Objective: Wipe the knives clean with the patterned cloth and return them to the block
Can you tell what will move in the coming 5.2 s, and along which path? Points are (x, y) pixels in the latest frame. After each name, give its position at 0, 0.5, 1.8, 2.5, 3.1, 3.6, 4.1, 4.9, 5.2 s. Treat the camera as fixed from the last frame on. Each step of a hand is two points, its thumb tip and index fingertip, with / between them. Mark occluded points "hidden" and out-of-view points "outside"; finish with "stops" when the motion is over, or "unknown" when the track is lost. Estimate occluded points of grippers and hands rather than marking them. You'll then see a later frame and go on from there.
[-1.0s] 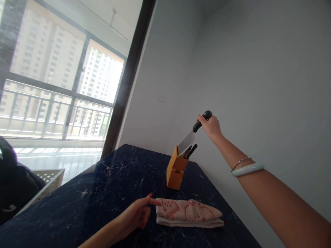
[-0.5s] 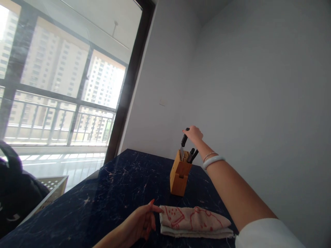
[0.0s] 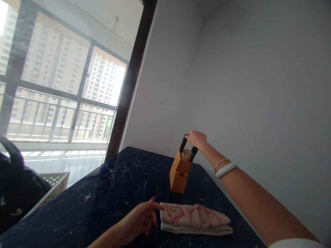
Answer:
pointed knife with steel and black handle: (191, 154) (191, 155) (162, 177) (149, 186) (149, 188) (157, 203) (169, 203) (167, 201) (170, 204)
white cloth with red pattern: (194, 218) (194, 218) (194, 218) (194, 218) (200, 219) (204, 218) (198, 222) (196, 228) (199, 230)
left hand: (153, 197)/(163, 208) (155, 199)/(163, 209) (160, 208)/(165, 205) (154, 193)/(152, 185) (151, 199)/(150, 186) (153, 204)/(156, 202) (158, 231)/(159, 220) (159, 230)/(160, 215) (160, 232)/(160, 221)
right hand: (186, 136)/(190, 137) (188, 150)/(193, 154) (189, 176)/(184, 177) (167, 200)/(165, 201) (166, 223)/(169, 211) (178, 206)/(180, 200) (165, 218)/(163, 211) (161, 215)/(159, 208) (165, 217)/(162, 211)

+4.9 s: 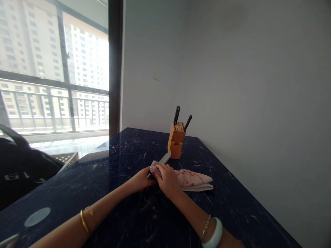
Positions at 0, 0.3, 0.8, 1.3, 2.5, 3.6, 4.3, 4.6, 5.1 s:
pointed knife with steel and black handle: (161, 163) (164, 164) (163, 166) (162, 173) (164, 167) (166, 168) (161, 174) (159, 174) (166, 167)
white cloth with red pattern: (187, 179) (190, 180) (192, 180) (206, 185) (192, 186) (195, 185) (209, 188) (200, 186) (194, 187)
left hand: (156, 182)/(157, 173) (156, 183)/(157, 177) (157, 183)/(158, 179) (156, 184)/(158, 183) (155, 183)/(157, 180) stops
right hand: (157, 172)/(155, 168) (159, 173)/(157, 170) (163, 172)/(161, 168) (176, 163)/(176, 160) (156, 178)/(154, 175) (162, 179)/(160, 173) (179, 164)/(178, 159) (165, 175)/(163, 169) (158, 178)/(156, 176)

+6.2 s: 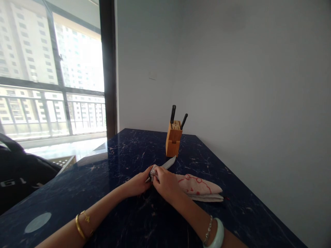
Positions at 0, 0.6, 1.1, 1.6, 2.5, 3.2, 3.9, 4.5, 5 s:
pointed knife with steel and black handle: (164, 167) (166, 169) (166, 169) (165, 167) (165, 168) (159, 174) (159, 171) (165, 164) (158, 158)
white cloth with red pattern: (193, 186) (193, 187) (193, 187) (194, 188) (195, 188) (207, 189) (209, 189) (197, 188) (201, 186)
left hand: (153, 180)/(156, 166) (153, 182)/(156, 165) (153, 183)/(156, 164) (153, 183)/(154, 162) (153, 183)/(154, 163) (153, 184)/(158, 175) (153, 182)/(155, 180) (154, 183)/(155, 181) (155, 173)/(156, 170)
right hand: (157, 176)/(155, 174) (157, 179)/(155, 176) (157, 178)/(155, 176) (157, 179)/(155, 176) (157, 178)/(153, 174) (173, 163)/(172, 160) (177, 162)/(175, 160) (160, 173)/(157, 170) (170, 162)/(168, 157)

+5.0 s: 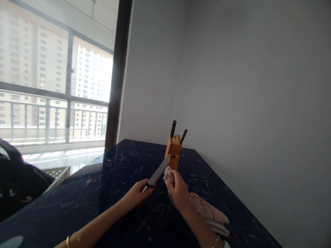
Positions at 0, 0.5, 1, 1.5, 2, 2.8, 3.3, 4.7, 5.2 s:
pointed knife with steel and black handle: (158, 174) (159, 170) (154, 167) (162, 169) (162, 178) (162, 173) (159, 175) (162, 178) (160, 173)
white cloth with red pattern: (201, 207) (196, 208) (200, 208) (194, 207) (201, 209) (200, 214) (198, 214) stops
left hand: (154, 190)/(155, 187) (158, 189)/(160, 183) (154, 185)/(151, 183) (154, 190)/(152, 188) (155, 194)/(152, 192) (153, 194)/(151, 191) (153, 193)/(150, 191) (150, 195)/(152, 194) (153, 189)/(151, 190)
right hand: (170, 179)/(168, 174) (164, 183)/(161, 177) (170, 179)/(168, 173) (159, 188)/(155, 183) (173, 175)/(170, 169) (162, 186)/(159, 183) (159, 189)/(156, 185) stops

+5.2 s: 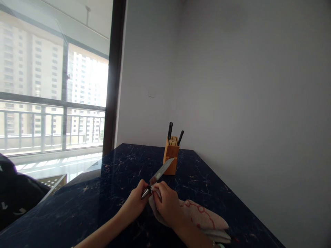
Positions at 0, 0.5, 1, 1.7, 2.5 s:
pointed knife with steel and black handle: (158, 175) (159, 180) (160, 181) (152, 168) (140, 167)
white cloth with red pattern: (194, 216) (194, 216) (198, 214) (203, 212) (198, 212)
left hand: (151, 192)/(149, 193) (150, 197)/(149, 196) (151, 199)/(151, 198) (149, 182)/(150, 184) (149, 184)/(154, 180)
right hand: (158, 192)/(153, 189) (157, 193)/(152, 191) (165, 184)/(162, 182) (167, 179)/(170, 169) (152, 194)/(151, 192)

